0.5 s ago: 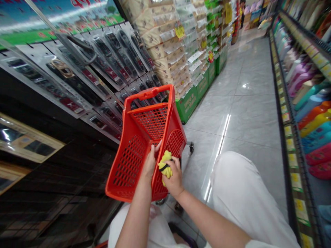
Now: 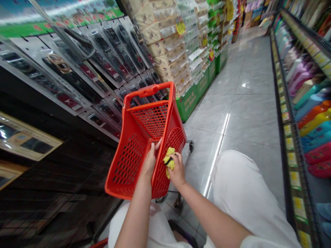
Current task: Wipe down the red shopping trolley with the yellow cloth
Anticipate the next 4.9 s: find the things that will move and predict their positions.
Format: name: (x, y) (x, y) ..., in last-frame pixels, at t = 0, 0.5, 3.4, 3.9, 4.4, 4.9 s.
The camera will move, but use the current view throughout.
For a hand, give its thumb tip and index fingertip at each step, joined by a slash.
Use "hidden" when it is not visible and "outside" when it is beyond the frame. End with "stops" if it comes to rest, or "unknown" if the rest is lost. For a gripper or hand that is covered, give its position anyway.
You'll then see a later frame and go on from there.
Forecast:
red shopping trolley: (147, 143) (149, 143) (150, 141) (149, 141) (147, 145) (144, 150)
yellow cloth with black stripe: (170, 161) (175, 143) hidden (174, 170) (171, 163) (157, 179)
left hand: (154, 144)/(163, 139) (160, 142)/(164, 137) (166, 142)/(166, 135) (165, 142)/(166, 135) (155, 153)/(164, 150) (148, 160)/(160, 157)
right hand: (172, 169)/(170, 157) (175, 149)/(175, 138) unknown

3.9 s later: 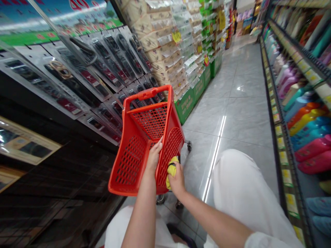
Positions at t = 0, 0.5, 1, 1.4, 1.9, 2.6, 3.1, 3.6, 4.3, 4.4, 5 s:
red shopping trolley: (148, 143) (146, 146) (143, 151) (145, 150) (145, 149) (148, 146) (148, 145) (149, 144) (154, 144) (155, 142) (156, 141)
yellow cloth with black stripe: (172, 170) (169, 164) (156, 179) (161, 154) (165, 141) (165, 174) (168, 158) (171, 176) (188, 160) (185, 158) (182, 162)
left hand: (163, 143)/(164, 137) (154, 153)/(162, 151) (147, 160)/(158, 157) (148, 157)/(160, 155) (148, 158)/(161, 156) (149, 156)/(163, 153) (149, 156)/(163, 152) (149, 155)/(164, 153) (168, 152)/(175, 151) (165, 160)/(168, 164) (165, 173)/(157, 182)
right hand: (172, 177)/(172, 164) (169, 172)/(170, 158) (156, 185)/(153, 172) (160, 161)/(158, 151) (163, 143)/(163, 135) (162, 177)/(160, 166) (168, 161)/(164, 149) (170, 179)/(171, 167) (185, 163)/(186, 151) (183, 163)/(184, 150) (179, 161)/(177, 156)

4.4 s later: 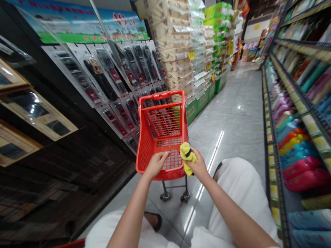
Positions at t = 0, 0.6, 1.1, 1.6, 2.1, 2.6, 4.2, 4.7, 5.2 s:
yellow cloth with black stripe: (187, 156) (184, 159) (187, 155) (191, 136) (187, 136) (197, 149) (197, 161) (201, 156) (197, 143)
left hand: (171, 154)/(172, 158) (168, 166)/(159, 174) (172, 167)/(163, 173) (185, 170)/(175, 177) (180, 166)/(171, 174) (180, 162)/(171, 170) (180, 161)/(171, 170) (182, 160)/(173, 169) (187, 157)/(179, 164)
right hand: (185, 160)/(187, 149) (182, 158)/(180, 153) (185, 155)/(184, 151) (190, 138)/(188, 136) (187, 140)/(185, 136) (196, 143)/(195, 142) (196, 159)/(194, 155) (199, 156)/(199, 151) (197, 144)/(197, 139)

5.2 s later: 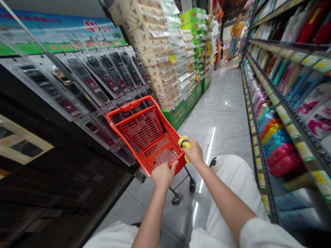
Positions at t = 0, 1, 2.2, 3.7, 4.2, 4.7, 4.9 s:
red shopping trolley: (148, 140) (151, 149) (128, 157) (133, 154) stops
yellow cloth with black stripe: (185, 145) (202, 142) (176, 153) (180, 141) (181, 145) (181, 148) (182, 166)
left hand: (175, 161)/(169, 169) (192, 184)/(180, 185) (164, 180)/(158, 188) (157, 178)/(155, 188) (156, 178)/(154, 188) (157, 178)/(156, 188) (159, 174)/(159, 184)
right hand: (184, 146)/(184, 141) (200, 142)/(202, 139) (175, 153)/(177, 148) (179, 140)/(178, 136) (180, 143)/(179, 144) (181, 145)/(180, 145) (183, 159)/(183, 159)

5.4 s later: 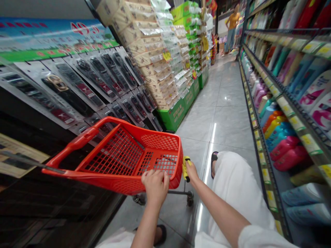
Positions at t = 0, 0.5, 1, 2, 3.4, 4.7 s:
red shopping trolley: (130, 158) (129, 158) (128, 158) (127, 161) (126, 160) (123, 166)
yellow cloth with black stripe: (186, 166) (185, 167) (180, 162) hidden (181, 167) (183, 147)
left hand: (165, 172)/(165, 181) (168, 167)/(168, 176) (168, 167)/(168, 177) (167, 169)/(168, 177) (154, 173)/(150, 176) (157, 170)/(152, 175)
right hand: (184, 156)/(184, 158) (184, 159)/(184, 159) (177, 162)/(177, 154) unknown

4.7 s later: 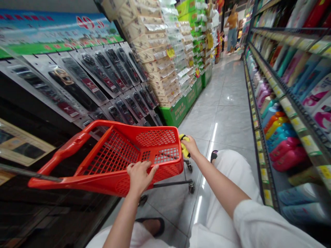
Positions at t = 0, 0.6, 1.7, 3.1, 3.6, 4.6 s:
red shopping trolley: (125, 158) (124, 159) (121, 161) (124, 161) (128, 161) (132, 159)
yellow cloth with black stripe: (184, 143) (187, 164) hidden (182, 137) (169, 147) (188, 130)
left hand: (158, 164)/(152, 169) (159, 162)/(154, 166) (164, 151)/(160, 157) (142, 156)/(138, 163) (149, 150)/(145, 158) (146, 156)/(144, 160)
right hand: (182, 142)/(183, 140) (186, 158)/(186, 157) unknown

